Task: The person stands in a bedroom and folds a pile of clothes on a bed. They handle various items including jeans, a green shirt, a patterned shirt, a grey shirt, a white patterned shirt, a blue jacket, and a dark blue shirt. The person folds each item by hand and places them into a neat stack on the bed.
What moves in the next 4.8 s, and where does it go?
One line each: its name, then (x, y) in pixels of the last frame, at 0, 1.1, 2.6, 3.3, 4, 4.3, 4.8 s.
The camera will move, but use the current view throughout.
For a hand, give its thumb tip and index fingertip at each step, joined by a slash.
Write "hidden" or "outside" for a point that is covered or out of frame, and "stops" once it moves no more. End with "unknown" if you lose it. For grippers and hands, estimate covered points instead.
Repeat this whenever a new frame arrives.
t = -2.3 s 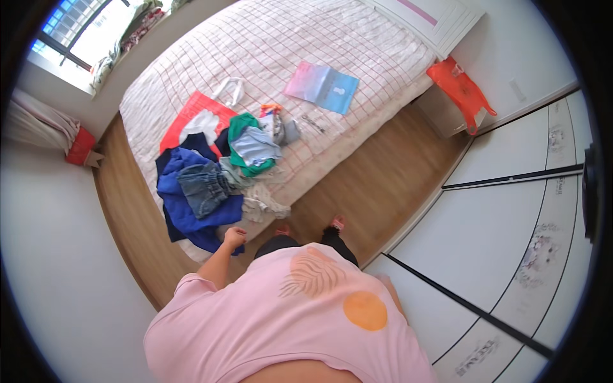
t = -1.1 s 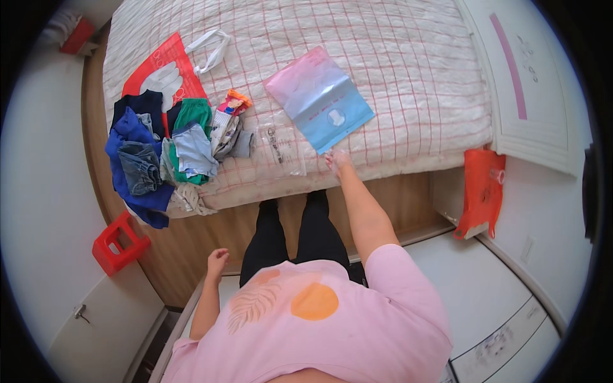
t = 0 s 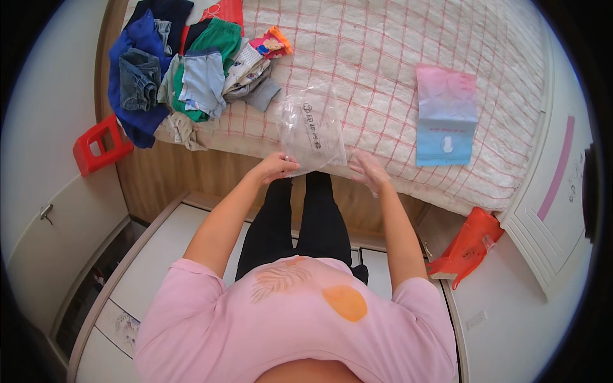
clear plastic bag with black lettering: (311, 129) (311, 136) (285, 140) (287, 151) (300, 203) (380, 99) (430, 87)
left hand: (297, 165)/(296, 161) (252, 134)/(259, 136) (286, 167)/(287, 155) (258, 176)/(260, 135) (289, 181)/(308, 170) (233, 139)/(238, 136) (201, 72)/(195, 69)
right hand: (356, 152)/(355, 154) (345, 155)/(343, 149) (298, 180)/(300, 176) (351, 166)/(351, 158) (322, 176)/(318, 154) (403, 102)/(400, 101) (385, 138)/(388, 134)

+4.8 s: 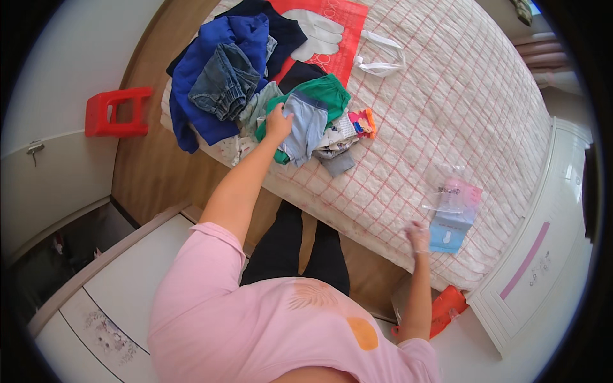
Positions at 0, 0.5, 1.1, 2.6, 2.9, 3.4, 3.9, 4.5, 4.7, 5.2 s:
light blue children's underwear: (303, 127) (317, 151) (327, 153) (429, 212) (369, 226) (456, 314) (451, 274) (338, 291) (335, 298) (369, 292)
left hand: (291, 113)/(284, 105) (321, 191)/(323, 185) (331, 171)/(322, 172) (277, 236)/(274, 230) (285, 204)/(285, 195) (320, 302)/(318, 323) (377, 258)/(406, 296) (287, 297)/(300, 286) (294, 306)/(305, 293) (354, 273)/(353, 264)
right hand: (410, 226)/(411, 223) (344, 164)/(340, 163) (329, 196)/(329, 197) (454, 249)/(464, 235) (423, 245)/(434, 231) (497, 311)/(508, 319) (545, 277)/(554, 285) (375, 308)/(373, 299) (367, 314)/(365, 307) (403, 289)/(401, 281)

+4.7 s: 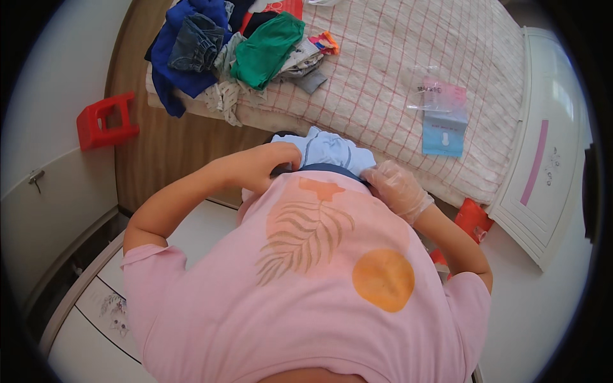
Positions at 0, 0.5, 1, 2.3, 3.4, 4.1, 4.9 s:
light blue children's underwear: (323, 155) (347, 133) (362, 94) (356, 84) (349, 120) outside outside
blue denim jeans: (195, 43) (195, 43) (195, 43) (195, 43) (195, 43) (195, 43) (171, 43)
left hand: (287, 187)/(296, 169) (339, 135)/(336, 129) (344, 84)/(347, 79) (369, 98)/(371, 59) (311, 113)/(318, 114) (221, 134)/(224, 133) (146, 56)/(153, 47)
right hand: (373, 188)/(368, 180) (392, 127)/(383, 115) (405, 97)/(406, 87) (388, 103)/(387, 85) (358, 124)/(351, 110) outside (269, 62)/(271, 63)

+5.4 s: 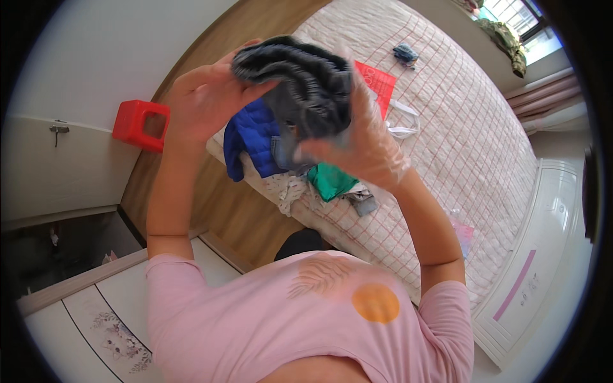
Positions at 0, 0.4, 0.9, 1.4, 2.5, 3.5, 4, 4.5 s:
blue denim jeans: (302, 91) (418, 96) (492, 112) (504, 290) (468, 267) (466, 258) (464, 231) (436, 231)

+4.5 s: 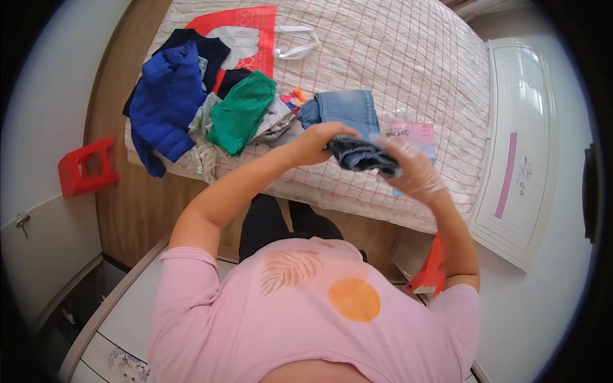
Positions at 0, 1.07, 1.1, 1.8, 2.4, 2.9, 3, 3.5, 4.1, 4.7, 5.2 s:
blue denim jeans: (350, 134) (341, 140) (340, 141) (336, 117) (298, 35) stops
green pants with grey cuffs: (241, 112) (241, 112) (241, 112) (241, 112) (241, 112) (226, 117) (216, 131) (210, 171) (227, 174) (214, 168) (212, 103)
left hand: (335, 149)/(356, 136) (317, 158)/(317, 155) (316, 160)/(316, 157) (253, 174)/(253, 172) (222, 138)/(220, 134) (213, 125)/(213, 121) (199, 141)/(199, 135) (164, 217)/(164, 211) (178, 231)/(180, 226) (172, 234)/(173, 227) (147, 197)/(140, 191)
right hand: (381, 170)/(382, 143) (359, 140)/(356, 123) (358, 142)/(355, 124) (359, 130)/(359, 119) (284, 86)/(296, 81) (232, 129)/(225, 117) (246, 114)/(244, 106) (268, 89)/(278, 91) (292, 112)/(289, 107) (278, 86)/(279, 87) (358, 32)/(352, 14)

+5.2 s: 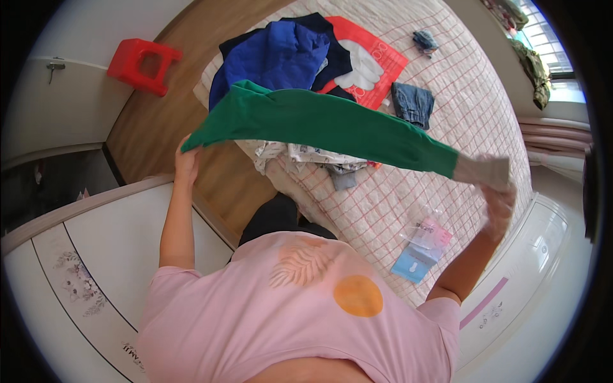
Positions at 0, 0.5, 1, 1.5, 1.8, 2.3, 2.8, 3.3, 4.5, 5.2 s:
green pants with grey cuffs: (330, 124) (338, 193) (405, 211) (398, 185) (393, 179) (362, 177) (328, 146) (328, 157) (345, 158) (421, 104)
left hand: (198, 146)/(194, 135) (194, 35)/(209, 20) (481, 249)/(502, 223) (377, 190)/(386, 160) (344, 208)/(340, 192) (325, 195)/(338, 181) (311, 124)/(318, 119) (324, 141)/(326, 131) (337, 125)/(342, 131) (304, 134)/(304, 136)
right hand: (473, 177)/(479, 162) (451, 343)/(459, 335) (471, 265)/(489, 265) (436, 228)/(440, 185) (408, 197)/(416, 163) (377, 179)/(380, 161) (352, 172)/(354, 173) (349, 176)/(354, 177) (362, 159)/(363, 155) (425, 113)/(423, 110)

